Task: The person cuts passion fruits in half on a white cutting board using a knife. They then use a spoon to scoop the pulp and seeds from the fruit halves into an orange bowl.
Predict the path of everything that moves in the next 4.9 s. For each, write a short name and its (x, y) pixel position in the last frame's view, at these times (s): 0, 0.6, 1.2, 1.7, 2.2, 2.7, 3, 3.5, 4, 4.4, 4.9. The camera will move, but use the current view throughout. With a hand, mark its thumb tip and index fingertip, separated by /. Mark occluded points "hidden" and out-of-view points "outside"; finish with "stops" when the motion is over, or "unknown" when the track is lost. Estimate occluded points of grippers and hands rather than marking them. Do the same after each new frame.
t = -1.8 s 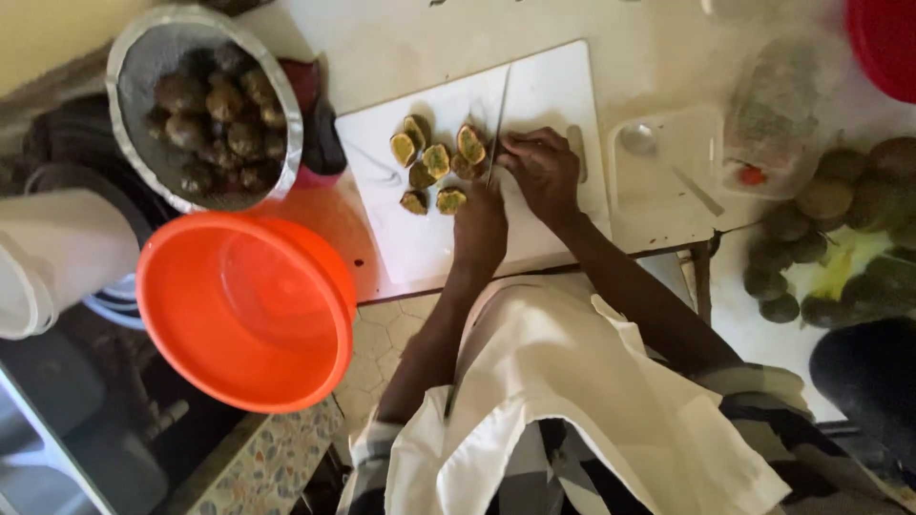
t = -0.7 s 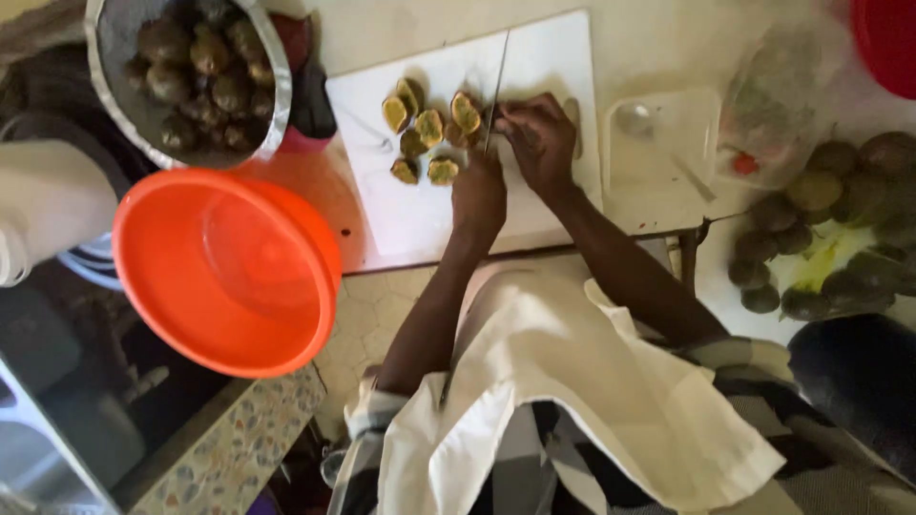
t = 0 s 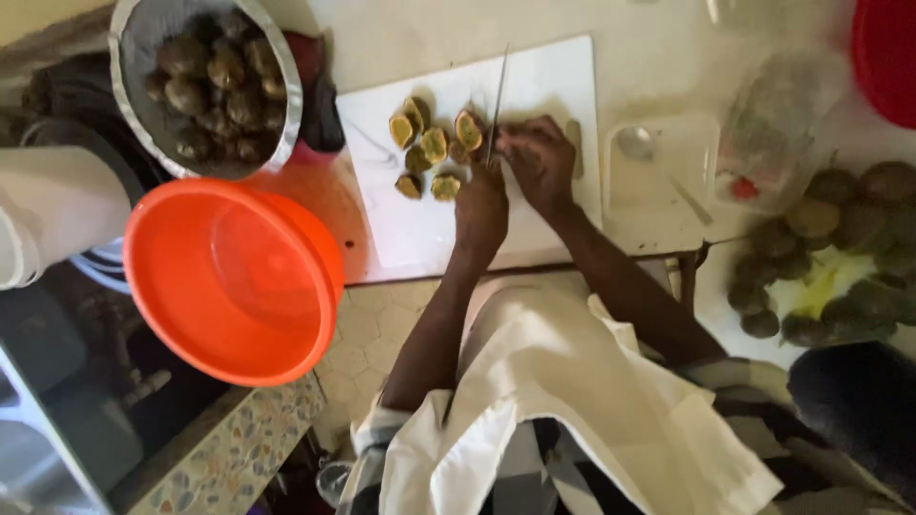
kitchen knife with grey handle: (495, 119) (491, 145) (496, 210) (387, 209) (380, 180) (399, 188) stops
metal spoon: (663, 172) (663, 172) (663, 172) (663, 172) (663, 172) (668, 152) (579, 168) (529, 104) (493, 131) (531, 161) (522, 162)
clear shallow plastic container: (660, 180) (660, 180) (660, 180) (660, 180) (660, 180) (660, 180) (660, 180) (667, 167) (565, 162) (566, 153) (566, 153)
passion fruit half: (502, 142) (502, 144) (513, 134) (534, 121) (534, 121) (534, 121) (534, 121) (534, 121) (510, 132) (560, 141) (567, 127)
passion fruit half: (485, 145) (488, 144) (482, 169) stops
left hand: (496, 181)/(493, 182) (504, 187)/(495, 204) (487, 270)/(494, 255) (406, 243)/(397, 244) (409, 221)/(381, 211) (464, 212)/(454, 195) (564, 206)/(571, 182) (540, 135)/(518, 125) (510, 157)/(496, 120) (537, 179)/(530, 147) (521, 169)/(519, 170)
right hand: (500, 143)/(502, 138) (497, 146)/(500, 135) (505, 134)/(506, 120) (528, 153)/(537, 114) (659, 170)/(678, 150) (662, 169)/(667, 165) (585, 194)/(581, 191) (604, 182)/(621, 139) (526, 196)/(542, 145) (581, 148)/(571, 120) (584, 131)/(570, 92)

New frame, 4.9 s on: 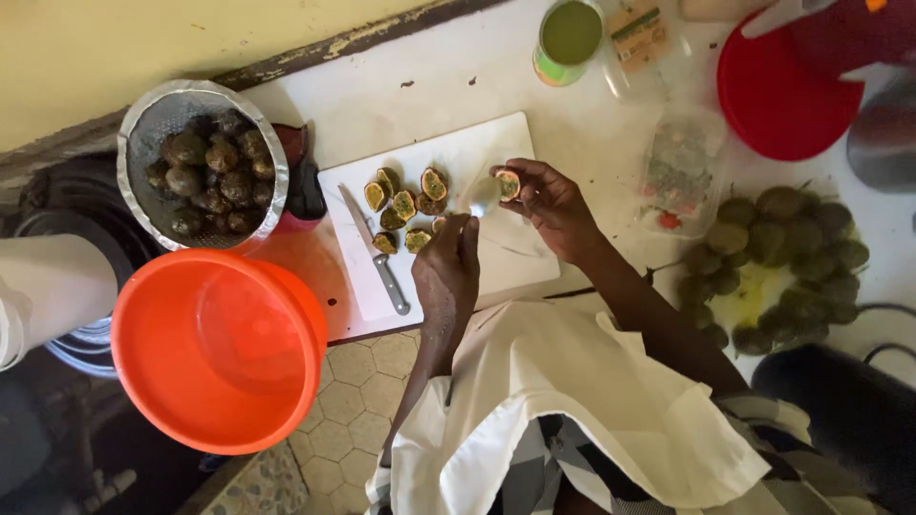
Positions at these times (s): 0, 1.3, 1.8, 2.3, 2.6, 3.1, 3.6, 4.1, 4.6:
metal spoon: (474, 215) (497, 226) (500, 227) (503, 224) (496, 230) (505, 230) stops
passion fruit half: (507, 185) (514, 195) (514, 200) (517, 199) (522, 199) (516, 207) (522, 185) (518, 205) (520, 207)
left hand: (473, 220)/(473, 221) (497, 233)/(498, 243) (499, 233)/(501, 243) (502, 229)/(504, 242) (495, 238)/(490, 246) (504, 234)/(512, 250) (498, 243)/(517, 259) (502, 236)/(510, 260) (504, 231)/(504, 242)
right hand: (521, 187)/(508, 159) (526, 194)/(508, 173) (525, 201)/(512, 180) (527, 200)/(514, 176) (532, 198)/(518, 176) (524, 214)/(515, 188) (535, 184)/(522, 161) (528, 205)/(515, 183) (528, 201)/(516, 179)

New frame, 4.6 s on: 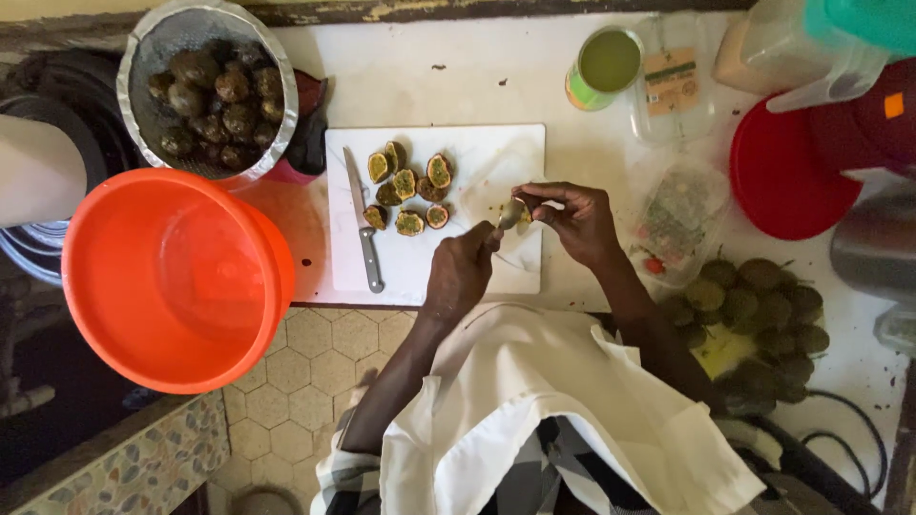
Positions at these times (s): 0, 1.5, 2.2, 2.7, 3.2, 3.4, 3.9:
metal spoon: (501, 227) (489, 232) (460, 236) (479, 219) (485, 219) (503, 211) (487, 200)
passion fruit half: (521, 212) (524, 209) (518, 194) (523, 187) (520, 212) (508, 224) (504, 212)
left hand: (499, 231)/(496, 243) (485, 230)/(484, 260) (456, 238)/(464, 263) (477, 227)/(483, 240) (508, 240)/(486, 210) (523, 236)/(509, 204) (508, 206)/(508, 211)
right hand: (530, 208)/(524, 184) (530, 216)/(525, 195) (511, 201)/(505, 179) (536, 186)/(526, 169) (529, 187)/(520, 209) (517, 203)/(515, 222) (506, 228)/(514, 175)

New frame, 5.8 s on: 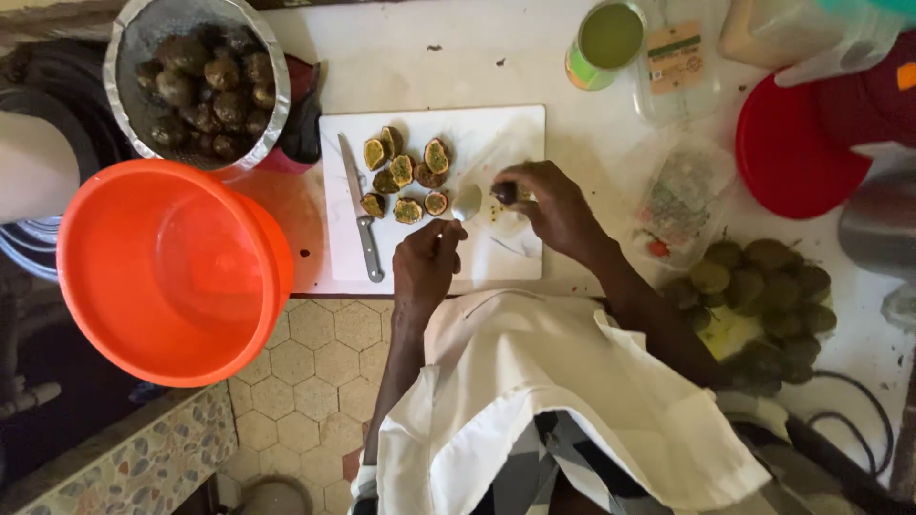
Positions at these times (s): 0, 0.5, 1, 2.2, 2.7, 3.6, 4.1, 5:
metal spoon: (457, 220) (472, 210) (481, 221) (466, 216) (427, 226) (353, 226) (203, 259) (336, 214)
passion fruit half: (505, 192) (516, 185) (519, 193) (524, 189) (506, 184) (372, 239) (212, 265) (248, 253)
left hand: (454, 226)/(465, 241) (470, 220)/(478, 226) (479, 227)/(483, 234) (465, 219)/(464, 237) (440, 236)/(436, 240) (399, 246)/(372, 263) (243, 264)/(208, 260) (361, 233)/(340, 223)
right hand: (505, 208)/(499, 174) (532, 177)/(513, 183) (529, 180)/(516, 203) (534, 194)/(518, 166) (512, 192)/(504, 165) (441, 224)/(433, 194) (447, 227)/(445, 199) (562, 184)/(575, 157)

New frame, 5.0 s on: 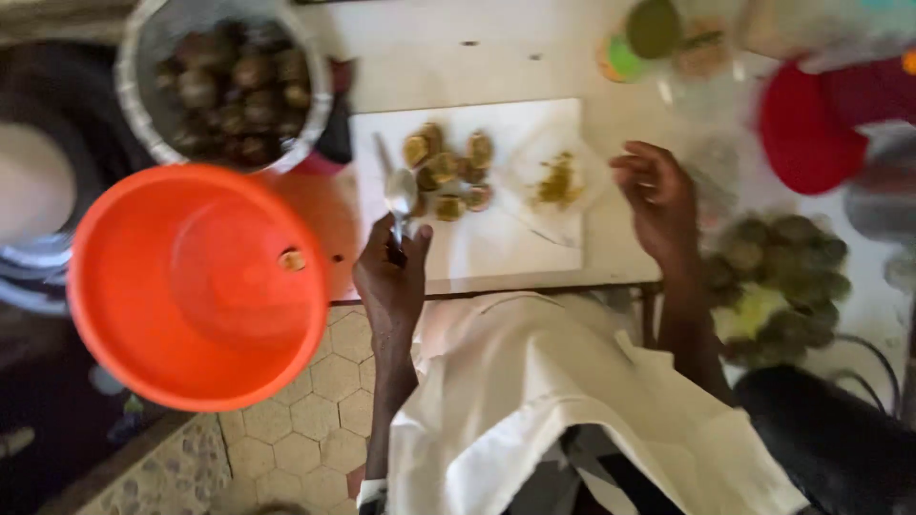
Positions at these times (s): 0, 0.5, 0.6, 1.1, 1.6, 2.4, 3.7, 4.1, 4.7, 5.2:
metal spoon: (399, 215) (440, 207) (463, 207) (473, 197) (511, 178) (496, 201) (542, 160) (544, 167) (536, 179) (544, 181)
clear shallow plastic container: (551, 177) (556, 181) (553, 186) (580, 186) (714, 163) stops
passion fruit half: (479, 197) (479, 197) (479, 197) (474, 204) (546, 187) (612, 124) (549, 129) (554, 139) (558, 147) (560, 152)
left hand: (427, 232)/(402, 223) (465, 224)/(445, 208) (481, 219)/(462, 201) (486, 201)/(471, 199) (566, 196)/(541, 187) (523, 213)/(490, 205) (531, 177)/(535, 167) (534, 182)/(539, 174) (532, 196)/(532, 191) (535, 201)/(531, 208)
right hand: (617, 171)/(628, 145) (582, 180)/(590, 158) (581, 180)/(589, 167) (587, 175)/(593, 149) (565, 211)/(562, 153) (647, 126)/(603, 93) (576, 124)/(550, 100) (575, 138)/(554, 112) (579, 137)/(551, 125) (574, 148)/(552, 125)

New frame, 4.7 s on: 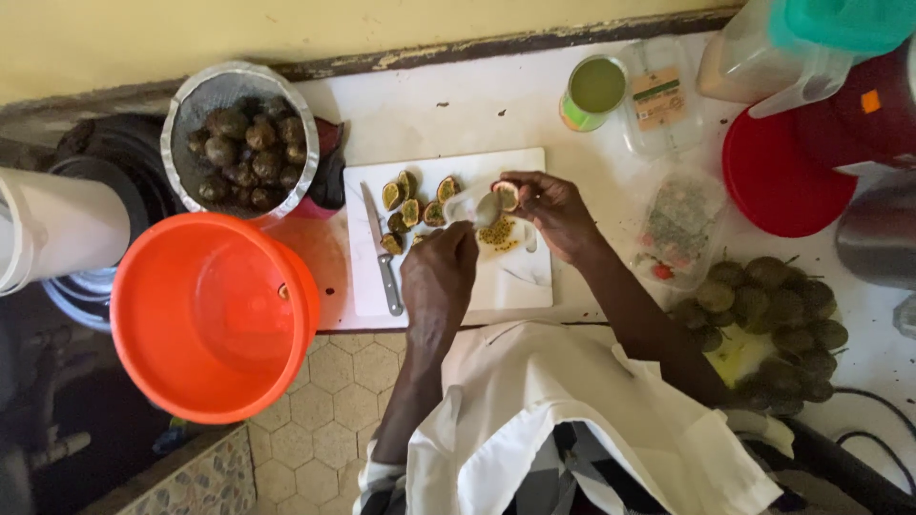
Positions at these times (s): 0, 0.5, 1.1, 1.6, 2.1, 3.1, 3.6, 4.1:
metal spoon: (477, 223) (482, 225) (483, 227) (484, 229) (482, 232) (463, 237) (464, 242) (475, 226)
passion fruit half: (505, 195) (504, 199) (500, 203) (502, 202) (501, 210) (490, 214) (499, 206) (496, 202)
left hand: (471, 238)/(475, 233) (471, 243)/(472, 249) (476, 241)/(478, 241) (476, 241)/(482, 246) (476, 241)/(483, 246) (464, 246)/(470, 247) (460, 251)/(463, 256) (469, 235)/(476, 250)
right hand: (519, 186)/(503, 175) (512, 196)/(501, 175) (512, 196)/(498, 177) (510, 202)/(500, 181) (509, 211)/(500, 188) (486, 232)/(490, 171) (503, 218)/(510, 152) (503, 216)/(507, 154)

